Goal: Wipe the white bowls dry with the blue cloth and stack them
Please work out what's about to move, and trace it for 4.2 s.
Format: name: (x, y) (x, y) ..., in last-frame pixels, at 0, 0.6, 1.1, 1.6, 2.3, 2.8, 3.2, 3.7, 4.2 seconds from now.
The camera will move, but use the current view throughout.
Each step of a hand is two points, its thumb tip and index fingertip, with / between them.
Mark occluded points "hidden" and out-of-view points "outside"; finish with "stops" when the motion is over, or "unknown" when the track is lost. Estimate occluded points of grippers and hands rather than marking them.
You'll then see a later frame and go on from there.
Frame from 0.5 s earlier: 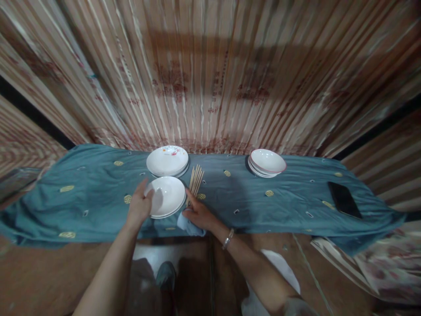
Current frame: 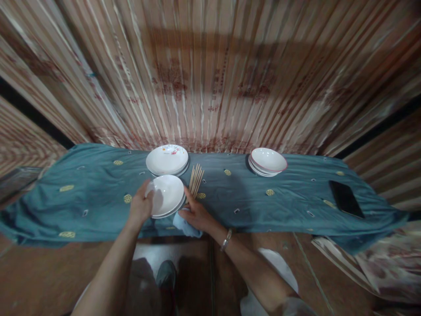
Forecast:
white bowl with red floral pattern outside: (164, 194) (162, 193) (164, 191) (202, 182) (231, 183) (237, 193) (235, 192) stops
blue cloth: (186, 226) (183, 222) (185, 219) (221, 210) (245, 212) (234, 191) (230, 191) (222, 186) (223, 180)
left hand: (152, 190)/(151, 180) (151, 189)/(148, 180) (148, 184)/(144, 174) (186, 181)/(177, 165) (225, 191)/(224, 190) (231, 197)/(227, 193) (229, 194)/(219, 183) (225, 190)/(219, 182) (225, 192)/(218, 183)
right hand: (180, 213)/(182, 186) (175, 206)/(179, 182) (178, 201)/(185, 182) (218, 190)/(219, 177) (243, 192)/(241, 186) (241, 195)/(241, 178) (238, 200)/(228, 194) (225, 199)/(216, 190) (227, 194)/(221, 181)

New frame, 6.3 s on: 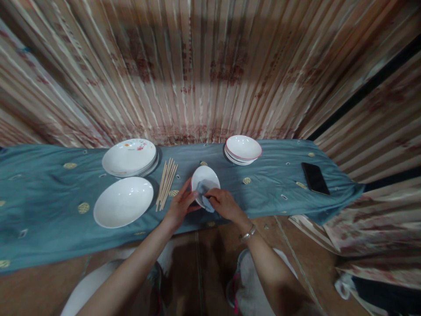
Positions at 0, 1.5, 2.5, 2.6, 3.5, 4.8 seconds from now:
blue cloth: (205, 194) (199, 185) (202, 177) (203, 177) (206, 186) (200, 185)
right hand: (211, 197)/(202, 199) (201, 193)/(192, 183) (205, 188)/(201, 173) (206, 188)/(202, 174) (211, 191)/(205, 190) (203, 193)/(195, 185)

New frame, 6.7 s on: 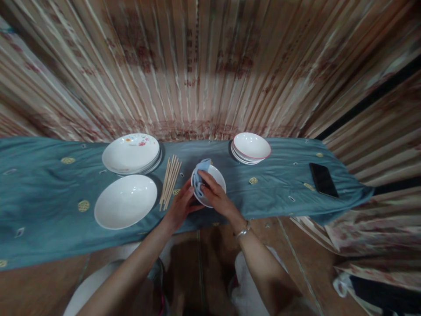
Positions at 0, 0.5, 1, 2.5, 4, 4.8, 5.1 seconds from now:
blue cloth: (200, 176) (206, 175) (209, 184) (199, 187) (210, 175) (212, 188) (212, 193)
right hand: (201, 187)/(195, 172) (209, 184)/(204, 171) (212, 187)/(208, 191) (202, 190)/(194, 185) (213, 175)/(212, 166) (221, 185)/(217, 181) (220, 193)/(215, 189)

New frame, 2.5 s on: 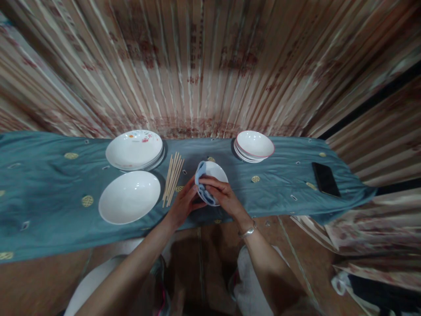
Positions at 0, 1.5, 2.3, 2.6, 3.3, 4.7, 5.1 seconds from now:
blue cloth: (203, 184) (213, 172) (214, 186) (214, 190) (205, 198) (202, 190) (200, 189)
right hand: (206, 187)/(198, 182) (216, 172)/(215, 164) (224, 183)/(219, 179) (222, 191)/(217, 186) (206, 199)/(203, 193) (202, 198)/(198, 193) (200, 195)/(195, 184)

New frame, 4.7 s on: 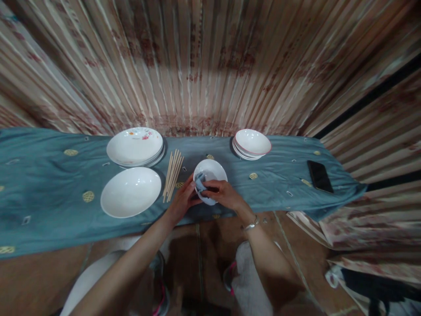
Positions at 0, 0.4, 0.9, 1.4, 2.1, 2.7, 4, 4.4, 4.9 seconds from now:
blue cloth: (202, 186) (200, 184) (201, 178) (205, 180) (209, 179) (209, 186) (230, 174) (237, 170) (218, 168)
left hand: (197, 181)/(198, 172) (196, 181)/(199, 173) (194, 180)/(200, 173) (208, 194)/(200, 174) (208, 194)/(200, 174) (209, 191)/(201, 173) (209, 190)/(209, 189) (207, 176)/(205, 182) (211, 175)/(207, 181)
right hand: (201, 193)/(197, 189) (200, 191)/(195, 180) (196, 187)/(198, 177) (205, 172)/(208, 185) (213, 182)/(207, 178) (210, 192)/(206, 194) (228, 180)/(226, 175) (237, 173)/(236, 163) (214, 189)/(212, 170)

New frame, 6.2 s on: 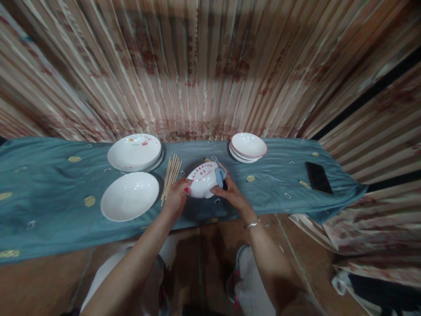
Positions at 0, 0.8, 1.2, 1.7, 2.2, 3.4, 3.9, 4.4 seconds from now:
blue cloth: (220, 176) (220, 179) (210, 175) (212, 170) (213, 174) (224, 175) (222, 174) (218, 174)
left hand: (193, 181)/(193, 183) (194, 177)/(194, 173) (192, 175)/(192, 178) (191, 176)/(191, 181) (188, 175)/(188, 180) (188, 175)/(195, 181) (185, 174)/(189, 169) (189, 177)/(192, 182)
right hand: (210, 188)/(217, 163) (212, 192)/(219, 164) (210, 195)/(207, 172) (204, 191)/(209, 166) (211, 182)/(215, 164) (220, 185)/(220, 163) (218, 186)/(220, 163) (213, 190)/(216, 163)

